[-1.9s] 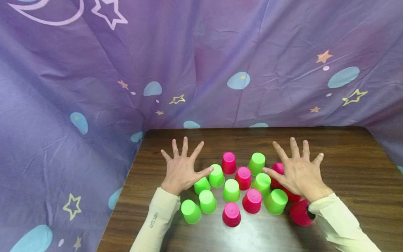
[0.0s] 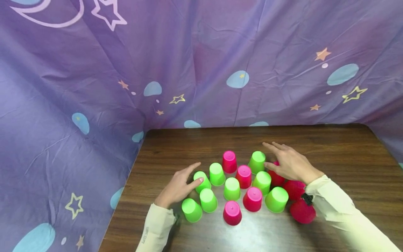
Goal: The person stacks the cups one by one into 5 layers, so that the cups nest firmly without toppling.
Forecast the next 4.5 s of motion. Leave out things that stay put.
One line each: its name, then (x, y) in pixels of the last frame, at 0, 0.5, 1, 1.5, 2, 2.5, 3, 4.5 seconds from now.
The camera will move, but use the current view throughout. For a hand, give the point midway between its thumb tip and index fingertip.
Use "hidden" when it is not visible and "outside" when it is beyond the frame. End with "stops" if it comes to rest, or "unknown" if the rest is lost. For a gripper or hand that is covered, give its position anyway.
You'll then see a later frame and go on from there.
green plastic cup: (202, 183) (202, 183) (202, 183) (202, 182) (202, 182) (199, 179) (196, 166) (205, 139)
left hand: (208, 169) (206, 174) (206, 177) (208, 176) (209, 177) (204, 174) (201, 161) (210, 133)
right hand: (267, 153) (261, 155) (261, 155) (260, 156) (260, 157) (260, 158) (261, 158) (264, 155)

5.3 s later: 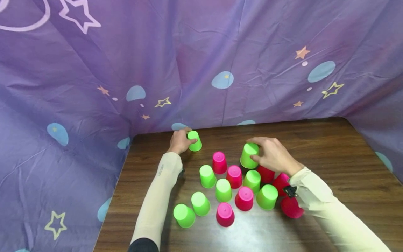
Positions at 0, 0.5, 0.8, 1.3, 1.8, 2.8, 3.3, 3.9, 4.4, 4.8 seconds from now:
green plastic cup: (249, 155) (249, 153) (247, 152) (241, 149) (236, 148) (223, 139) (216, 136) (211, 138) stops
left hand: (201, 135) (202, 133) (201, 133) (188, 132) (174, 150) (181, 190) (184, 204) (187, 207) (186, 207) (183, 203)
right hand: (254, 148) (253, 146) (251, 145) (246, 143) (241, 140) (226, 132) (220, 130) (214, 132) (212, 133) (211, 134)

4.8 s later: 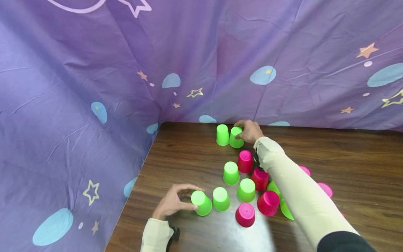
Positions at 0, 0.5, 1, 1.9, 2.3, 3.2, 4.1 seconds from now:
green plastic cup: (201, 203) (201, 199) (198, 195) (198, 188) (199, 181) (213, 164) (227, 151)
left hand: (206, 197) (206, 194) (203, 188) (203, 182) (205, 174) (220, 158) (235, 145)
right hand: (240, 131) (240, 132) (243, 129) (242, 130) (244, 129) (265, 134) (299, 157)

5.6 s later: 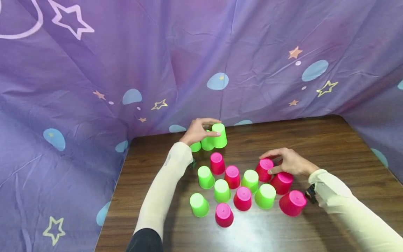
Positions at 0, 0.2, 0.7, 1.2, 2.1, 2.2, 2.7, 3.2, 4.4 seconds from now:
pink plastic cup: (264, 169) (264, 169) (264, 169) (264, 169) (264, 169) (264, 169) (264, 169) (263, 168) (253, 153)
left hand: (226, 128) (227, 128) (231, 129) (230, 131) (229, 133) (229, 133) (228, 132) (219, 128) (210, 171)
right hand: (268, 165) (268, 165) (268, 165) (268, 165) (268, 165) (268, 165) (267, 165) (266, 164) (256, 149)

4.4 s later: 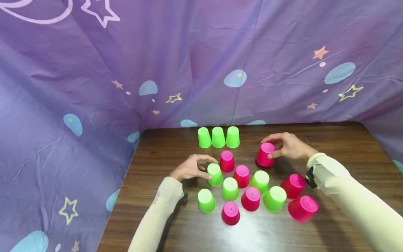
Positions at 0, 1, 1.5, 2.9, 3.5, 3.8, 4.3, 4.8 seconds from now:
pink plastic cup: (266, 154) (253, 137) (250, 136) (248, 136) (251, 139) stops
green plastic cup: (215, 174) (215, 174) (215, 175) (214, 175) (213, 174) (210, 169) (212, 159) (233, 143)
left hand: (221, 169) (221, 170) (221, 169) (220, 169) (219, 169) (216, 164) (217, 154) (238, 138)
right hand: (269, 150) (256, 133) (253, 130) (253, 129) (270, 122) (274, 133) (290, 165) (299, 182)

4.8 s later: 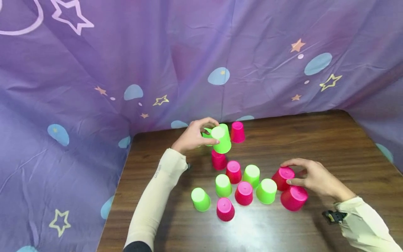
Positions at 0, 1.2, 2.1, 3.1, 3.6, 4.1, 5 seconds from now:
green plastic cup: (221, 140) (251, 130) (256, 130) (253, 131) stops
left hand: (225, 134) (259, 125) (262, 125) (261, 126) (257, 119) (236, 127) (226, 154)

